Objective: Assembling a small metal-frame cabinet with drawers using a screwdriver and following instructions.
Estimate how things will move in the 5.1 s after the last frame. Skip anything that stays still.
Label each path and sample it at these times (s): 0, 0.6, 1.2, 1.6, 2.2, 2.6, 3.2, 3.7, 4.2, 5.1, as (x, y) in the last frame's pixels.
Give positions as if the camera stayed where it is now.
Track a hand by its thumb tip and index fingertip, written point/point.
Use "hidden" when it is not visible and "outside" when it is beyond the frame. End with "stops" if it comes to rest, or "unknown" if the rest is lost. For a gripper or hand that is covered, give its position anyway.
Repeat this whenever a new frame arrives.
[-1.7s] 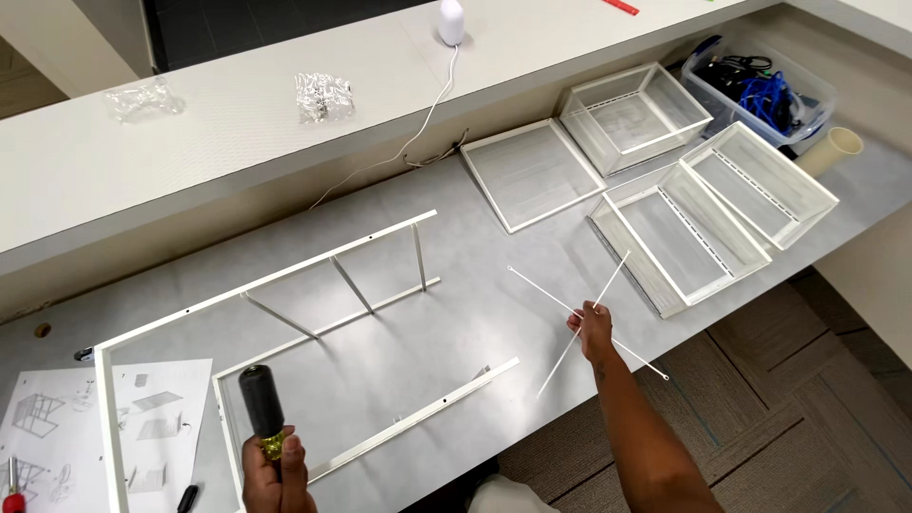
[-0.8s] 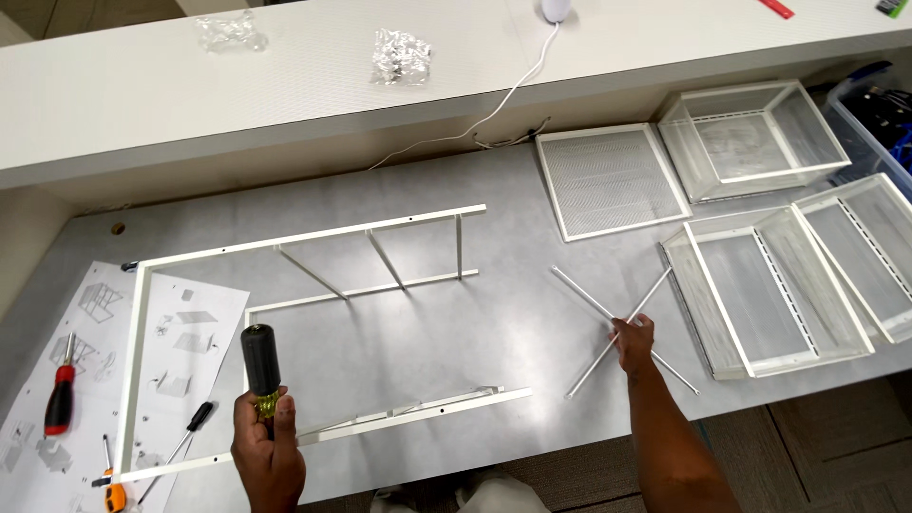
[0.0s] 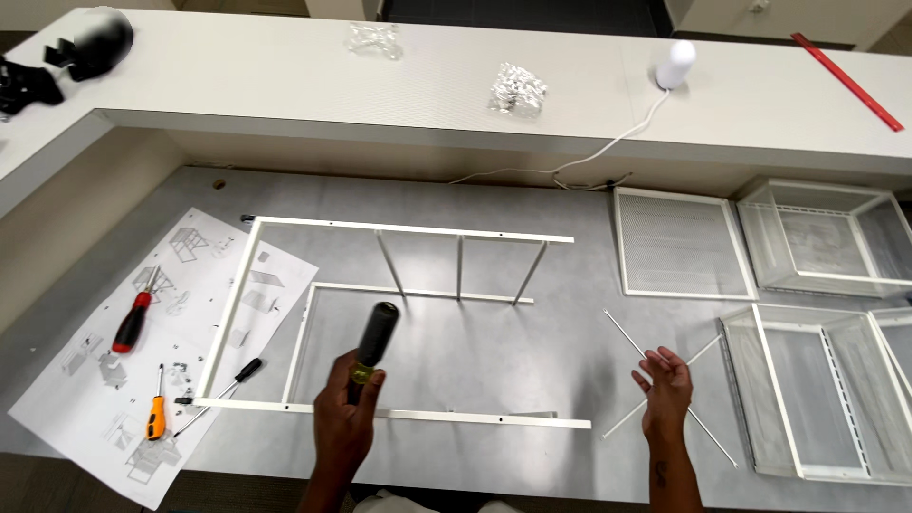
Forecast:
black and yellow screwdriver: (365, 363) (392, 414) (287, 412) (209, 388) (240, 380) (232, 384) (251, 368) (251, 365) (243, 364) (304, 224)
white metal cabinet frame: (399, 325) (399, 325) (399, 325) (414, 332) (423, 334) (423, 332) (435, 320) (435, 315) (428, 312) (479, 313)
small black caster wheel: (184, 400) (184, 400) (184, 400) hidden hidden hidden hidden (232, 340) (228, 320) (233, 314)
left hand: (379, 373)/(369, 355) (400, 432)/(398, 408) (208, 391)/(208, 373) (232, 390)/(231, 409) (233, 385)/(224, 409) (233, 384)/(222, 410) (192, 367)/(205, 385) (241, 340)/(243, 333) (237, 322)/(228, 317) (326, 196)/(329, 220)
right hand: (654, 359)/(661, 352) (479, 394)/(474, 361) (276, 444)/(274, 422) (206, 417)/(187, 399) (268, 408)/(217, 398) (232, 413)/(216, 396) (243, 397)/(240, 379) (243, 394)/(241, 375) (233, 395)/(229, 374) (290, 241)/(293, 222)

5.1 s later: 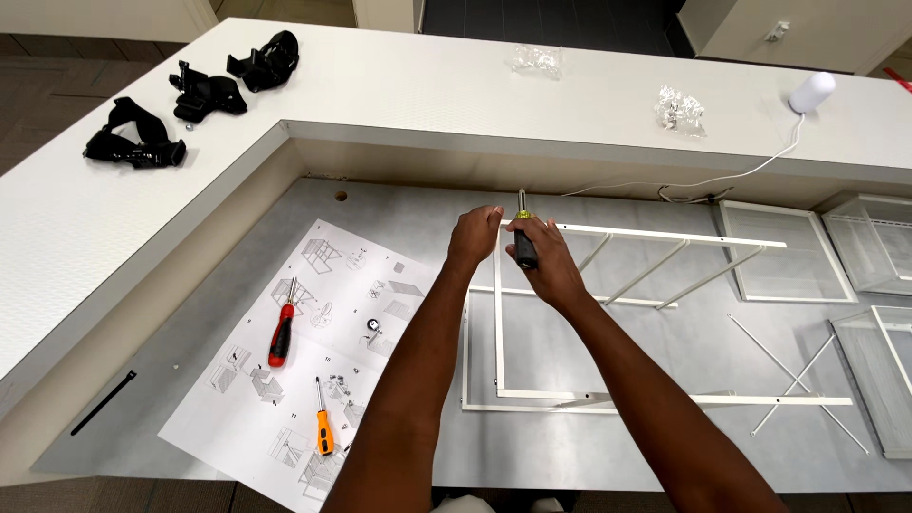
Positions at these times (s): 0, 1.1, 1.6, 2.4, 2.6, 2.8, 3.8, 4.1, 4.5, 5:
black and yellow screwdriver: (523, 231) (535, 220) (539, 221) (544, 221) (542, 224) (543, 223) (545, 343) (532, 369) (542, 376) (627, 385)
white metal cabinet frame: (644, 316) (641, 305) (643, 305) (644, 305) (639, 302) (639, 301) (632, 308) (630, 321) (634, 324) (626, 325)
small black caster wheel: hidden (481, 222) (480, 226) (352, 314) (342, 331) (345, 325) (353, 315) stops
small flat metal wrench: hidden hidden hidden hidden hidden hidden (484, 383) (471, 412) (517, 422) (496, 358)
left hand: (500, 205)/(496, 228) (485, 216)/(487, 238) (479, 221)/(487, 239) (354, 308)/(356, 314) (346, 324)/(350, 321) (351, 327)/(345, 317) (495, 376)/(500, 380) (481, 409)/(483, 410) (505, 401)/(520, 413) (520, 354)/(517, 341)
right hand: (506, 248)/(509, 229) (497, 253)/(522, 221) (508, 252)/(526, 225) (512, 254)/(531, 227) (513, 255)/(530, 228) (514, 253)/(531, 226) (522, 355)/(533, 339) (515, 380)/(521, 369) (520, 391)/(529, 378) (597, 392)/(613, 380)

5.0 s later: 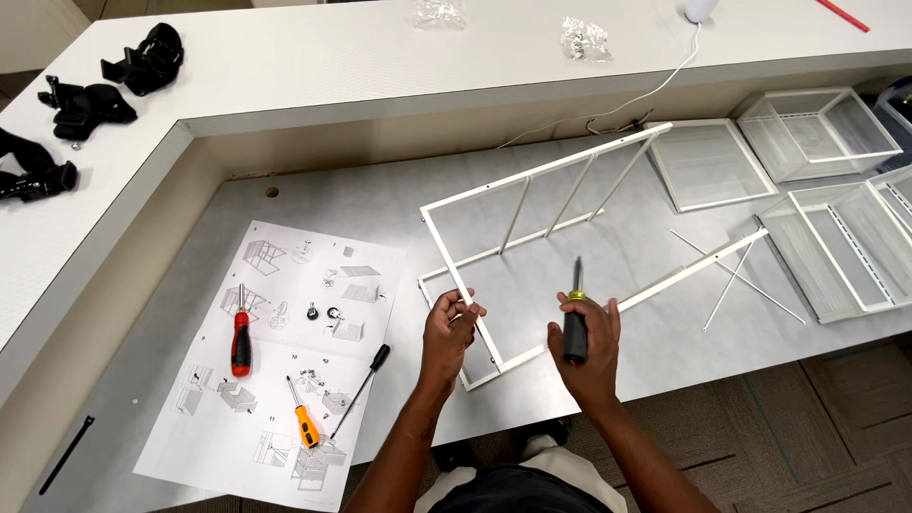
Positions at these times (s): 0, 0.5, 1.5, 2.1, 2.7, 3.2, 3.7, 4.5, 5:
black and yellow screwdriver: (576, 311) (608, 308) (614, 258) (635, 248) (647, 441) (631, 448) (630, 440) (625, 437) (627, 429)
white metal cabinet frame: (567, 256) (560, 268) (540, 260) (553, 257) stops
small flat metal wrench: (455, 316) (469, 348) (523, 380) hidden hidden hidden hidden hidden hidden
left hand: (476, 307)/(471, 296) (488, 344)/(481, 336) (545, 365)/(530, 365) (581, 349)/(559, 350) (540, 354)/(528, 354) (628, 452)/(618, 449) (627, 443)/(615, 434) (621, 442)/(614, 435) (637, 462)/(609, 436)
right hand: (551, 324)/(563, 310) (589, 337)/(597, 308) (609, 289)/(604, 260) (612, 292)/(623, 247) (656, 447)/(655, 428) (635, 462)/(634, 437) (637, 450)/(633, 428) (626, 450)/(628, 429) (628, 433)/(633, 419)

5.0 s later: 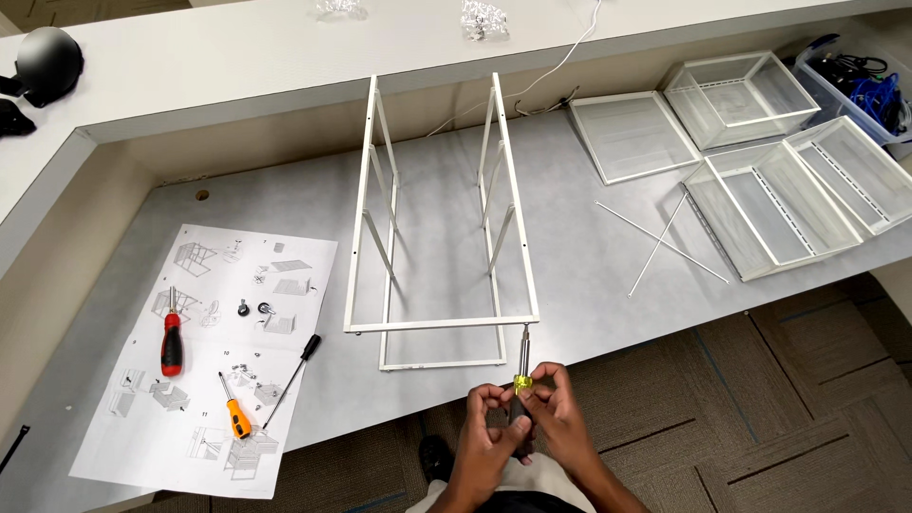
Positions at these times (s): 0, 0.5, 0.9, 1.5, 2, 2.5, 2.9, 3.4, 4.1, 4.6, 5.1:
black and yellow screwdriver: (522, 392) (516, 390) (513, 392) (505, 397) (508, 397) (496, 398) stops
left hand: (526, 421)/(507, 400) (525, 424)/(506, 417) (523, 422)/(506, 420) (518, 425)/(491, 426) (524, 431)/(496, 424) (504, 428)/(484, 427) (505, 430)/(483, 427) (499, 435)/(496, 434) (496, 432)/(481, 432) (507, 438)/(491, 438) (489, 441)/(497, 432)
right hand: (522, 396)/(530, 382) (551, 306)/(547, 298) (517, 291)/(516, 296) (513, 298)/(513, 302) (509, 299)/(508, 302) (510, 300)/(511, 304) (509, 300)/(511, 305) stops

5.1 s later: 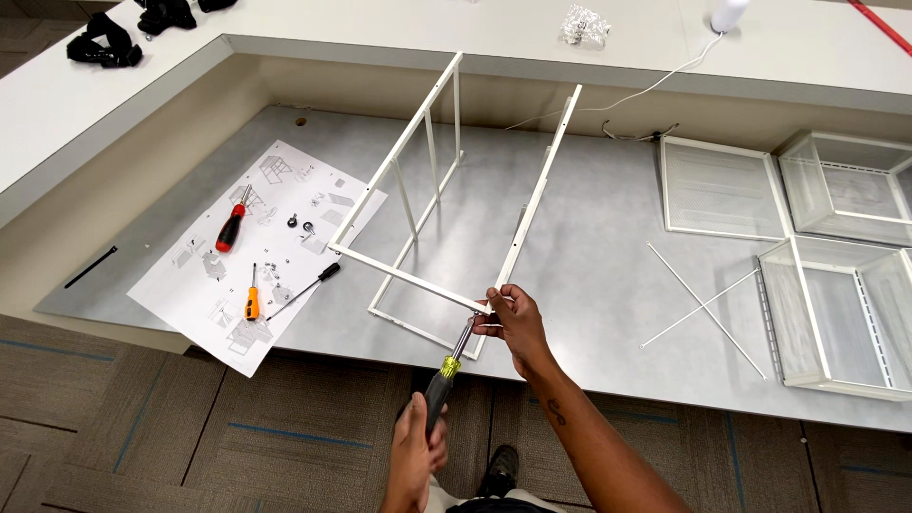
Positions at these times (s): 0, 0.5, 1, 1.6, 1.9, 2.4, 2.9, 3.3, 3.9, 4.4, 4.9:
black and yellow screwdriver: (447, 375) (443, 368) (451, 374) (454, 372) (461, 374) (469, 376) (470, 376) (468, 372) (464, 393) (397, 399) (350, 402)
small flat metal wrench: (489, 323) (492, 325) (489, 329) (478, 350) (477, 348) hidden hidden hidden (477, 349) hidden hidden
left hand: (424, 400)/(439, 400) (437, 401)/(425, 395) (415, 398)/(451, 405) (452, 408)/(442, 400) (448, 402)/(454, 399) (437, 403)/(478, 411) (444, 405)/(466, 409) (435, 396)/(474, 406) (445, 419)/(456, 421) (384, 427)/(397, 422) (342, 430)/(352, 424)
right hand: (491, 288)/(494, 299) (493, 290)/(494, 300) (493, 290)/(493, 303) (481, 319)/(467, 322) (487, 316)/(471, 315) (490, 316)/(477, 315) (486, 315)/(483, 316) (495, 313)/(480, 311) (489, 320)/(482, 325) (411, 324)/(405, 323) (335, 311)/(334, 315)

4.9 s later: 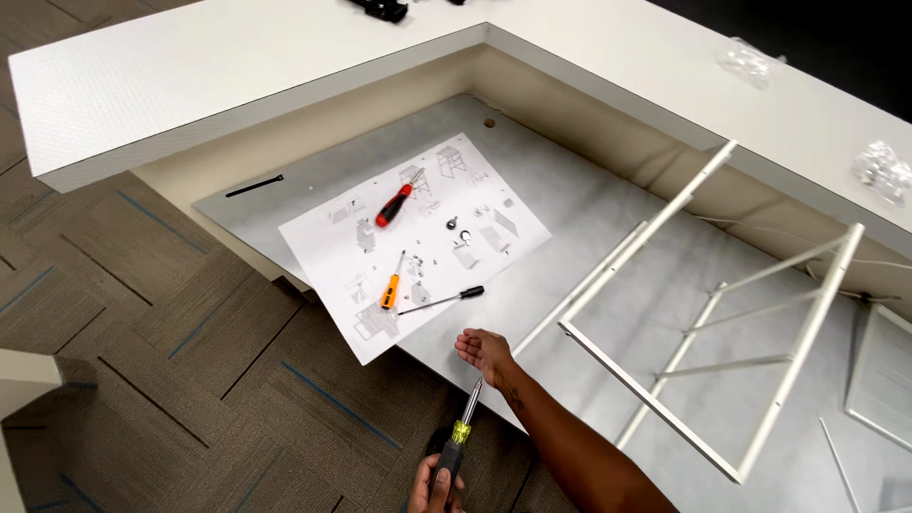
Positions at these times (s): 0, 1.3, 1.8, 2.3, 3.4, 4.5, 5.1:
black and yellow screwdriver: (459, 437) (507, 398) (514, 403) (513, 401) (506, 380) (516, 382) (523, 380)
left hand: (446, 466)/(451, 459) (493, 426)/(488, 416) (507, 435)/(497, 421) (509, 442)/(493, 414) (494, 401)/(481, 401) (488, 372)/(503, 402) (513, 390)/(504, 389)
right hand: (469, 331)/(463, 333) (541, 359)/(527, 343) (552, 357)/(540, 336) (552, 353)/(541, 335) (553, 347)/(561, 328) (560, 345)/(571, 329) (563, 343)/(576, 330)

